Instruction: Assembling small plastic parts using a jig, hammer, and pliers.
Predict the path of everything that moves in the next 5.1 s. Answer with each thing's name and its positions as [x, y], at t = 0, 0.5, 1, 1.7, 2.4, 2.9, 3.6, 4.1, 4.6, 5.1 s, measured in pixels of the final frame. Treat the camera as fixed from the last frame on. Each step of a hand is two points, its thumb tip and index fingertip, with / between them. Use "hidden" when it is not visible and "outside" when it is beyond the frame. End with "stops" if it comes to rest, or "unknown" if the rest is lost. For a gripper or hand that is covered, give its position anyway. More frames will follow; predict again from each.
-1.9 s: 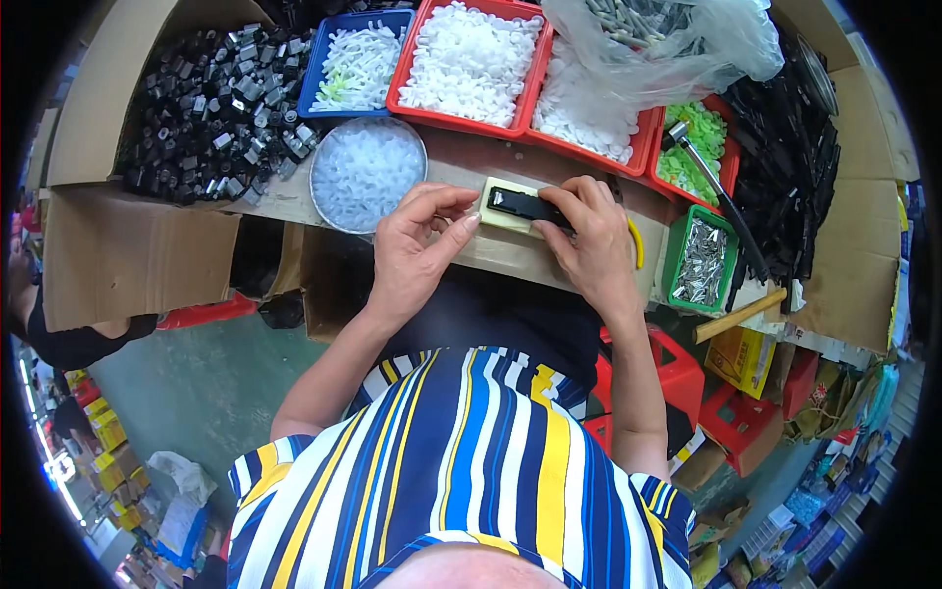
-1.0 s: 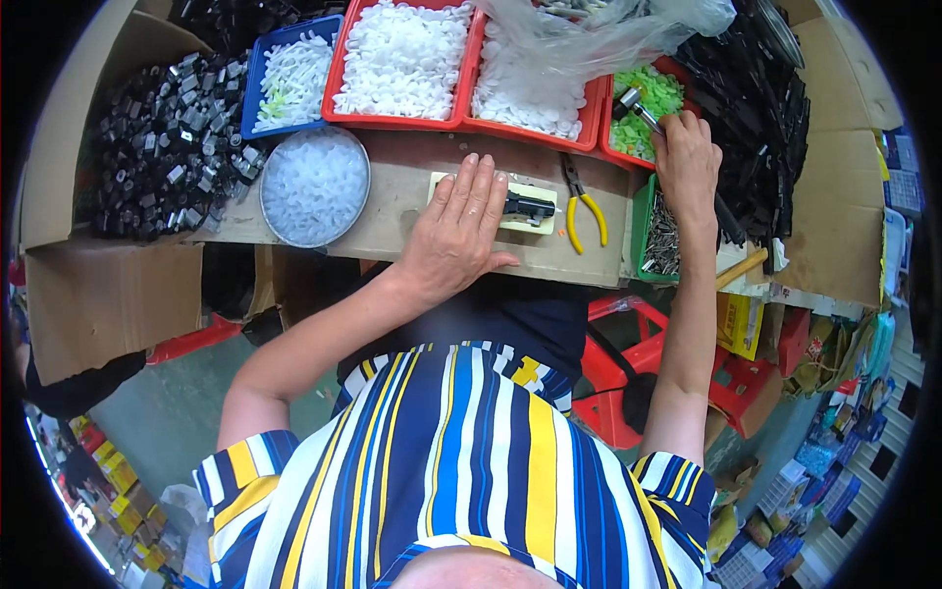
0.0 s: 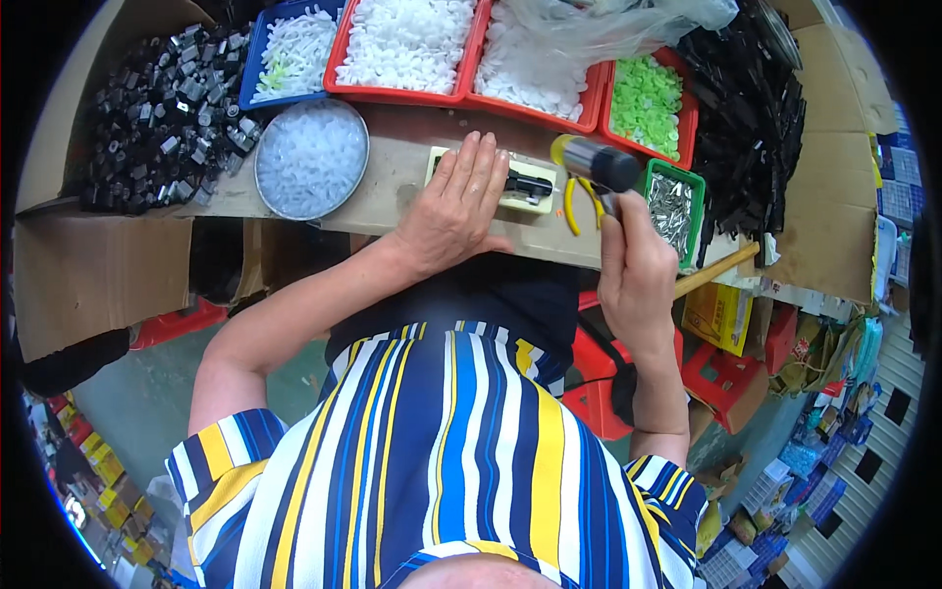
small hammer with black handle: [608, 199] [558, 200] [514, 157] [532, 203] [610, 194] [590, 206] [661, 140] [677, 144] stops
yellow-handled pliers: [578, 191] [578, 191] [578, 191] [578, 191] [578, 191] [578, 191] [578, 191] [578, 180] [587, 196] [564, 232]
black plastic assembly with cover: [515, 183] [485, 171] [483, 172] [487, 171] [507, 179] [511, 180] [516, 181] [519, 179] [515, 187] [520, 202]
left hand: [505, 244]/[499, 155] [503, 259]/[499, 188] [501, 256]/[498, 200] [471, 232]/[478, 183] [498, 226]/[505, 177] [498, 225]/[504, 178] [501, 214]/[504, 172] [495, 192]/[515, 163] [507, 206]/[516, 172] [531, 216]/[517, 204]
right hand: [586, 219]/[594, 193] [562, 215]/[574, 205] [506, 186]/[533, 183] [532, 221]/[557, 221] [587, 210]/[606, 213] [587, 207]/[604, 214] [643, 143]/[661, 155] [581, 208]/[600, 189] [592, 225]/[595, 214] [578, 260]/[565, 242]

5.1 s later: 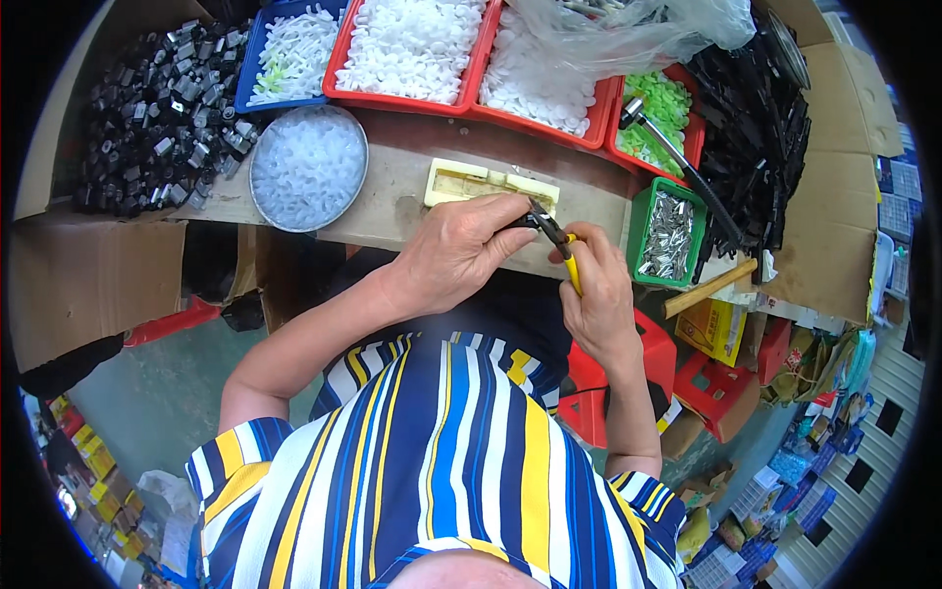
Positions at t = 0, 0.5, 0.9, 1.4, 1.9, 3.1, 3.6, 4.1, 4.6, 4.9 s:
yellow-handled pliers: [564, 250] [551, 287] [549, 247] [579, 203] [586, 204] stops
black plastic assembly with cover: [521, 221] [468, 288] [428, 275] hidden hidden hidden hidden hidden hidden hidden
long black plastic housing: hidden hidden hidden hidden hidden [476, 176] [482, 188] [480, 190] [495, 216] [495, 216]
small silver and black motor: hidden hidden hidden hidden hidden hidden hidden [232, 135] [432, 180] [465, 180]
left hand: [532, 237]/[518, 223] [504, 267]/[507, 298] [439, 275]/[440, 300] [305, 262]/[305, 258] [242, 174]/[239, 154] [257, 141]/[243, 130] [249, 141]/[230, 139] [240, 142]/[228, 120] [419, 196]/[423, 161] [456, 193]/[468, 164]
right hand: [577, 278]/[565, 260] [559, 303]/[555, 287] [554, 272]/[555, 253] [581, 219]/[589, 190] outside [534, 203]/[520, 190] [525, 209]/[521, 199] [519, 206]/[518, 189] [446, 210]/[453, 180] [476, 203]/[484, 175]

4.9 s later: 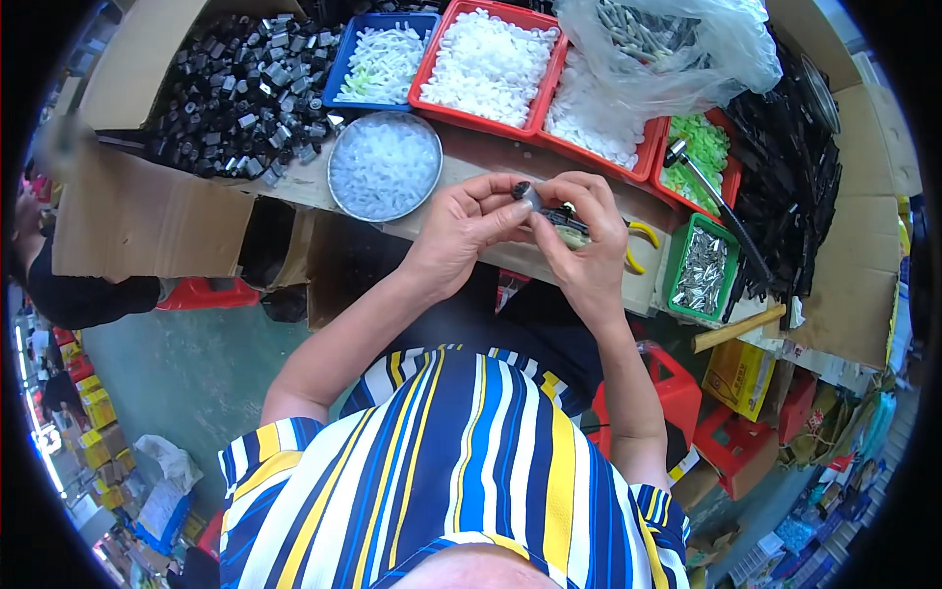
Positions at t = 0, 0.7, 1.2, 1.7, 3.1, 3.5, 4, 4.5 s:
long black plastic housing: [562, 221] [540, 206] [540, 207] [550, 211] stops
small white plastic gear: hidden hidden hidden hidden hidden [534, 99] [564, 192] [568, 193]
left hand: [518, 204]/[529, 181] [499, 192]/[503, 175] [509, 198]/[509, 187] [508, 199]/[503, 186] [519, 82]/[514, 74] [530, 110]/[523, 95] [555, 201]/[556, 195] [551, 202]/[556, 190]
right hand: [533, 216]/[543, 191] [523, 214]/[530, 193] [522, 214]/[523, 190] [693, 241]/[701, 231] [708, 232]/[713, 232] [718, 234]/[724, 221] [607, 222]/[612, 216] [580, 215]/[585, 204]

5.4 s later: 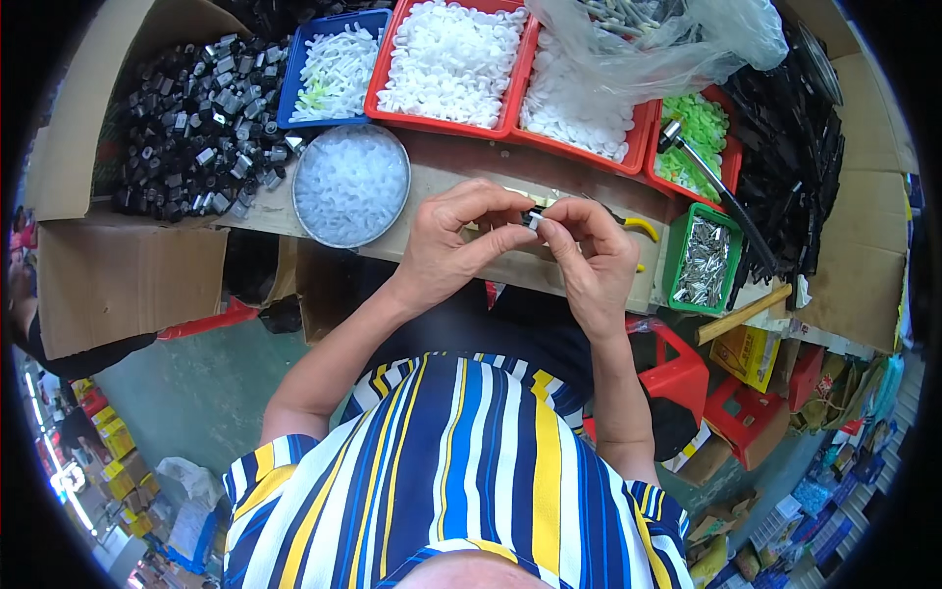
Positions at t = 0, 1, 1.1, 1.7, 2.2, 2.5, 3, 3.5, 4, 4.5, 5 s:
small white plastic gear: [533, 219] [513, 214] [513, 215] hidden hidden hidden hidden hidden hidden hidden hidden
small white plastic gear: hidden hidden hidden hidden hidden hidden [618, 199] [612, 216] [595, 223] [575, 227] [534, 217]
left hand: [524, 233]/[527, 211] [501, 244]/[509, 221] [505, 242]/[512, 221] [515, 231]/[514, 218] [588, 135]/[600, 126] [591, 129]/[596, 120] [611, 191]/[616, 194] [609, 212]/[613, 212] [583, 209]/[594, 217] [569, 232]/[579, 204] [511, 243]/[521, 216]
right hand: [543, 223]/[543, 216] [531, 214]/[534, 204] [530, 215]/[533, 206] [681, 233]/[687, 226] [700, 250]/[705, 244] [702, 246]/[704, 244] [645, 227]/[652, 221] [611, 228]/[623, 220] [604, 237]/[611, 219] [581, 236]/[590, 226] [548, 224]/[552, 215]

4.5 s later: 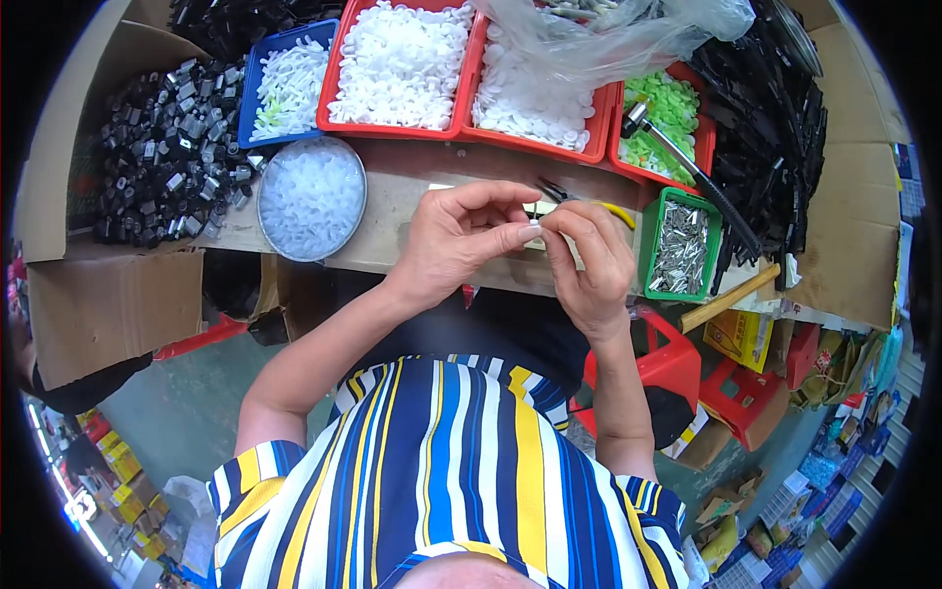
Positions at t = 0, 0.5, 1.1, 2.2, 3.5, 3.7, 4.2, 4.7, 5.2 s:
small white plastic gear: [534, 222] [494, 215] [483, 214] hidden hidden hidden hidden hidden hidden
small green plastic gear: hidden hidden hidden hidden [620, 209] [619, 214] [611, 215] [597, 210] [595, 220]
left hand: [528, 228]/[537, 198] [472, 243]/[479, 215] [463, 252]/[482, 225] [631, 163]/[626, 153] [615, 219]/[616, 203] [614, 223]/[614, 208] [602, 222]/[605, 206] [586, 217]/[588, 205] [583, 225]/[589, 213]
right hand: [543, 231]/[550, 220] [509, 221]/[512, 212] [498, 223]/[500, 214] [674, 236]/[678, 233] [628, 226]/[638, 211] [621, 231]/[632, 216] [606, 238]/[618, 220] [596, 238]/[604, 219] [596, 238]/[607, 220]

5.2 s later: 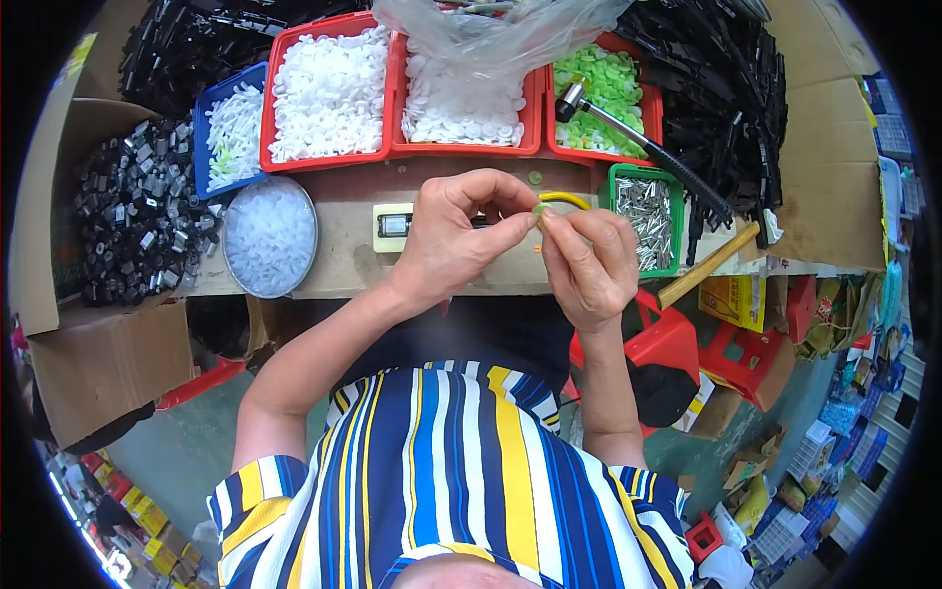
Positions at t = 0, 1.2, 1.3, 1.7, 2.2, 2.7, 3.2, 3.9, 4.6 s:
small green plastic gear: [540, 212] [475, 229] [469, 231] [450, 219] [443, 224] stops
left hand: [529, 219]/[534, 206] [474, 246]/[464, 219] [469, 249]/[459, 222] [442, 244]/[433, 216] [435, 260]/[438, 237] [420, 254]/[429, 237] [426, 260]/[429, 236] [261, 143]/[256, 131] [216, 123]/[222, 111]
right hand: [548, 229]/[550, 210] [491, 239]/[493, 222] [485, 243]/[485, 227] [470, 231]/[468, 219] [465, 230]/[459, 218] [453, 244]/[444, 221] [510, 24]/[494, 15] [529, 6]/outside [554, 46]/[540, 20]

